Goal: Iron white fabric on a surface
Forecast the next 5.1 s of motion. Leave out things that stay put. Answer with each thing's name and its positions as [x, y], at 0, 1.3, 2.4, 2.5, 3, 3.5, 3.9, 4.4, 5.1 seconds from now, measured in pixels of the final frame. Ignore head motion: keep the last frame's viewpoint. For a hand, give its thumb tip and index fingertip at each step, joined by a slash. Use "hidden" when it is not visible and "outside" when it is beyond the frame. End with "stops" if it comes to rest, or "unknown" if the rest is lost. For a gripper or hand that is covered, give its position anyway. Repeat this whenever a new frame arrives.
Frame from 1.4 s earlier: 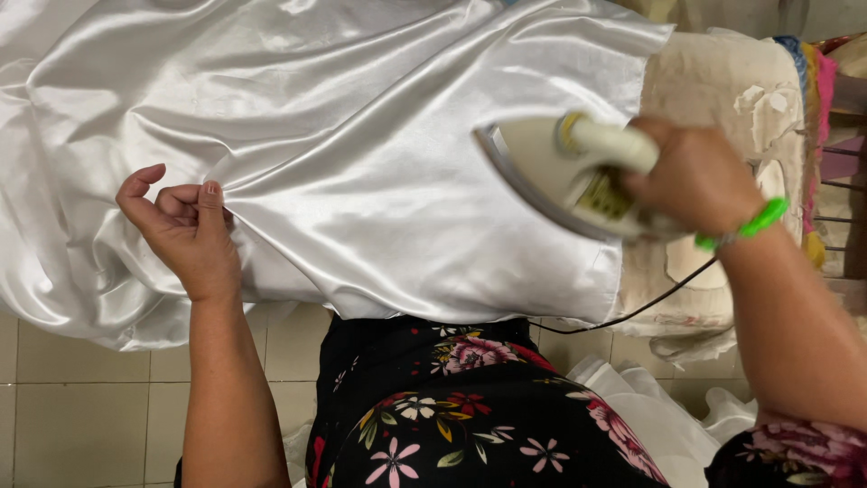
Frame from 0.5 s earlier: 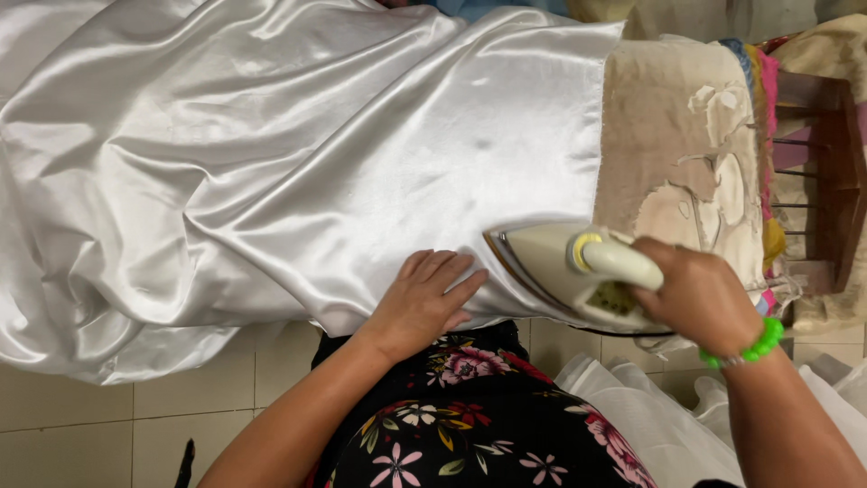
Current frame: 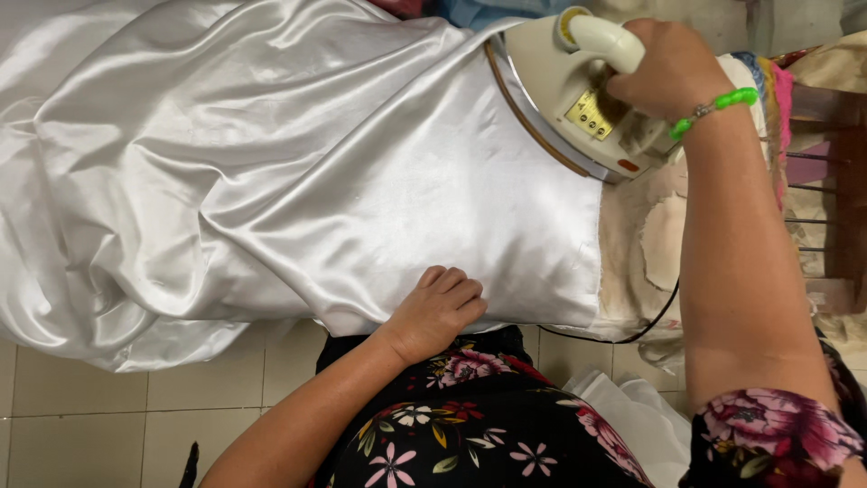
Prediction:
cream clothes iron: [576, 98] [590, 272] [594, 287] [588, 290] [642, 149] [550, 267] [544, 262] [541, 265] [468, 160]
white satin dress with tulle: [291, 176] [312, 203] [318, 186] [316, 184] [304, 190] [307, 193] [314, 193] [323, 190] [301, 185]
left hand: [460, 298]/[474, 306] [534, 395]/[531, 398] [284, 170]/[219, 147] [236, 154]/[159, 147] [146, 218]/[143, 241] [141, 228]/[145, 254] [323, 144]/[283, 107] [329, 76]/[316, 82] [430, 339]/[412, 302]
right hand: [621, 88]/[614, 57] [633, 282]/[625, 249] [642, 301]/[632, 280] [644, 313]/[632, 285] [683, 152]/[691, 126] [595, 293]/[582, 257] [585, 292]/[545, 243] [593, 286]/[592, 257] [506, 153]/[515, 140]

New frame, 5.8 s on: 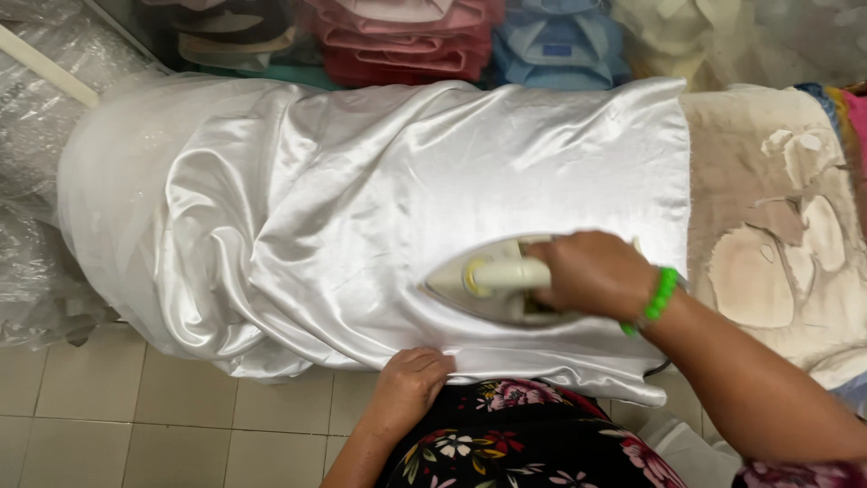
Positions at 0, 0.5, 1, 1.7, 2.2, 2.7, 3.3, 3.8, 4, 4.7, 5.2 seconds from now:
cream clothes iron: [501, 281] [431, 240] [444, 178] [618, 146] [629, 317] [689, 132] [610, 309] [556, 139] [537, 145] [396, 275] [403, 215]
white satin dress with tulle: [373, 228] [364, 229] [379, 234] [373, 228] [374, 228] [374, 228] [374, 228] [374, 228] [362, 233] [363, 221] [354, 238]
left hand: [446, 367]/[454, 366] [448, 369]/[444, 367] [451, 365]/[442, 365] [470, 372]/[457, 369] [515, 318]/[511, 268] [518, 318]/[522, 274] [480, 336]/[495, 328] [477, 336]/[491, 327] [445, 342]/[446, 327] [286, 319]/[287, 323] [280, 321]/[284, 324]
right hand: [538, 293]/[530, 273] [460, 239]/[455, 216] [457, 165]/[458, 149] [644, 134]/[656, 124] [677, 341]/[671, 313] [725, 121]/[745, 116] [655, 322]/[643, 295] [584, 125]/[594, 115] [559, 132]/[567, 121] [427, 275]/[417, 251] [419, 209]/[413, 188]

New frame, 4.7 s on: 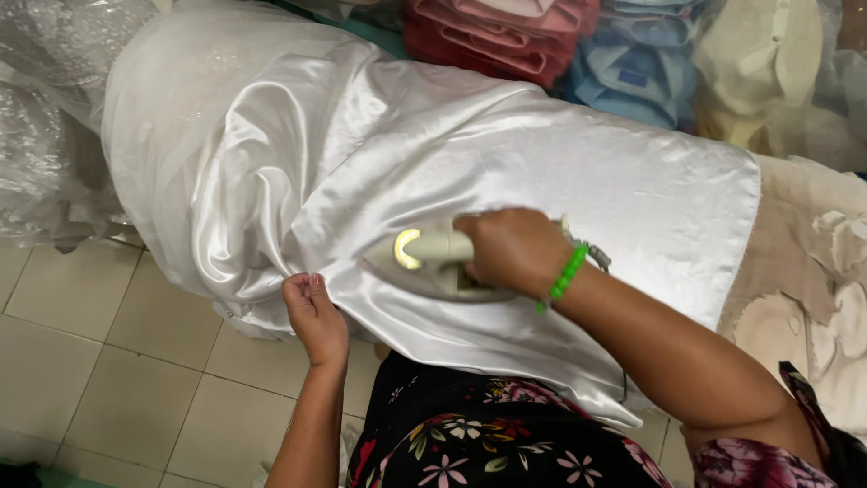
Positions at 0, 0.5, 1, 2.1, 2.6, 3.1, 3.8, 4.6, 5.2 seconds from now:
cream clothes iron: [440, 258] [463, 199] [423, 200] [565, 286] [594, 230] [571, 193] [612, 229] [662, 355] [673, 171]
white satin dress with tulle: [393, 197] [381, 211] [371, 233] [401, 209] stops
left hand: [312, 275]/[312, 279] [305, 276]/[308, 279] [305, 276]/[311, 281] [365, 293]/[354, 302] [353, 296]/[350, 298] [353, 295]/[351, 291] [357, 294]/[356, 304] [357, 295]/[355, 297] [357, 295]/[356, 294]
right hand: [472, 265]/[465, 239] [483, 198]/[478, 174] [447, 195]/[442, 173] [599, 295]/[593, 266] [629, 230]/[627, 197] [589, 190]/[598, 166] [649, 230]/[643, 213] [715, 393]/[701, 339] [714, 171]/[724, 158]

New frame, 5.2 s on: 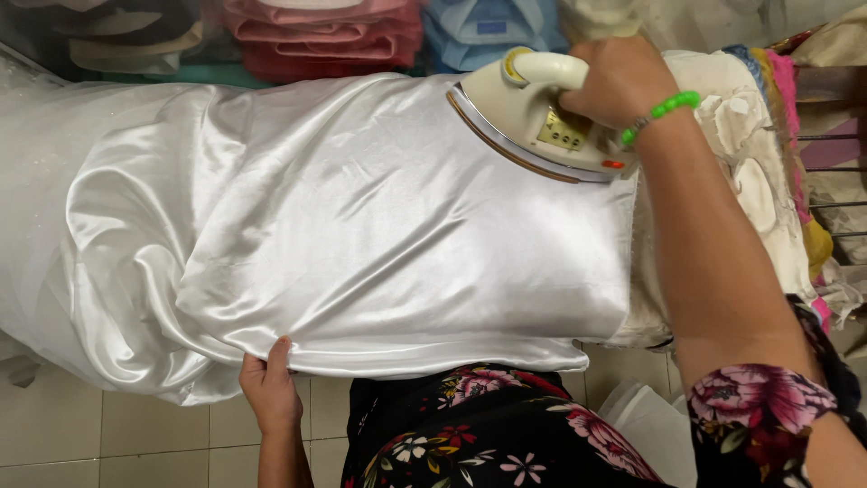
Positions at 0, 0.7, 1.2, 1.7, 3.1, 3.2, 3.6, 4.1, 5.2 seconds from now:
cream clothes iron: [535, 115] [538, 279] [659, 107] [606, 311] [383, 170] [411, 151] [584, 114] [458, 277] [616, 194]
white satin dress with tulle: [318, 228] [319, 228] [322, 225] [325, 224] [306, 235] [305, 236] [305, 236] [302, 239] [318, 227]
right hand: [569, 104]/[576, 87] [577, 288]/[561, 262] [692, 94]/[706, 82] [647, 330]/[647, 315] [405, 154]/[396, 140] [430, 134]/[425, 118] [606, 98]/[618, 84] [494, 286]/[484, 263] [654, 197]/[644, 175]

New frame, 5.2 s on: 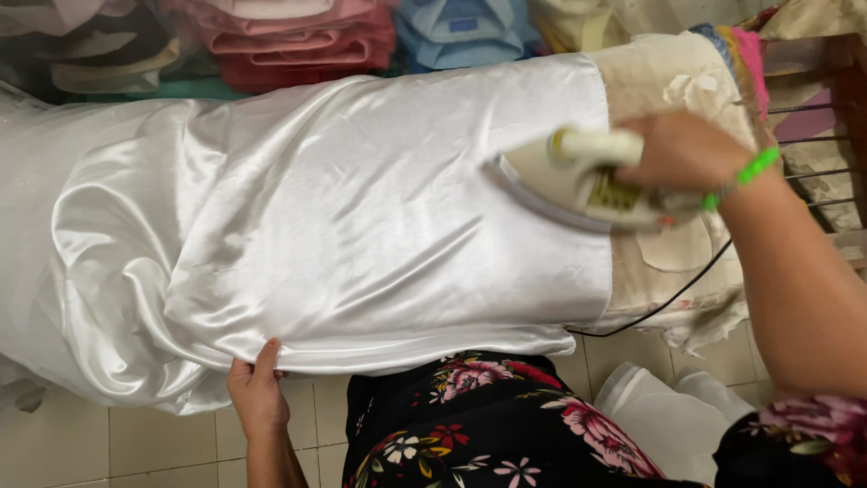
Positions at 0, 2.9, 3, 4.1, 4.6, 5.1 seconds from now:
cream clothes iron: [585, 176] hidden hidden hidden [790, 208] [686, 165]
white satin dress with tulle: [301, 230] [343, 235] [339, 238] [340, 245] [344, 238] [315, 253]
left hand: [272, 342]/[270, 347] [290, 343]/[238, 343] [282, 337]/[215, 337] [252, 345]/[203, 354] [278, 347]/[275, 364] [251, 367]/[250, 398]

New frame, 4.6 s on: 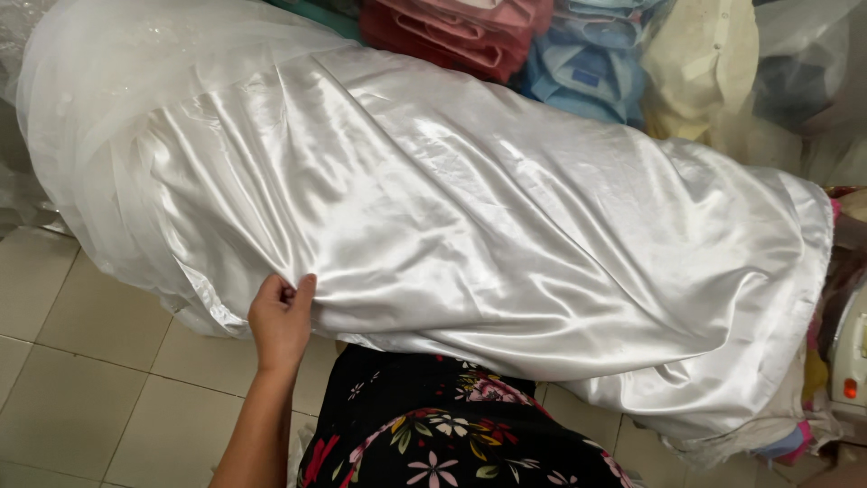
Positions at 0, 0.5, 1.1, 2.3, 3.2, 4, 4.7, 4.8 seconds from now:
cream clothes iron: [851, 355] [765, 280] [531, 149] [394, 155] [329, 189] [340, 168] [333, 85] [330, 79]
white satin dress with tulle: [413, 210] [391, 211] [377, 204] [362, 219] [375, 241] [363, 236] [351, 208] [346, 205]
left hand: [310, 282]/[299, 297] [286, 288]/[274, 317] [293, 296]/[279, 322] [300, 305]/[300, 311] [301, 303]/[303, 310] [245, 160]/[201, 159] [170, 146]/[185, 156] [164, 145]/[181, 155]

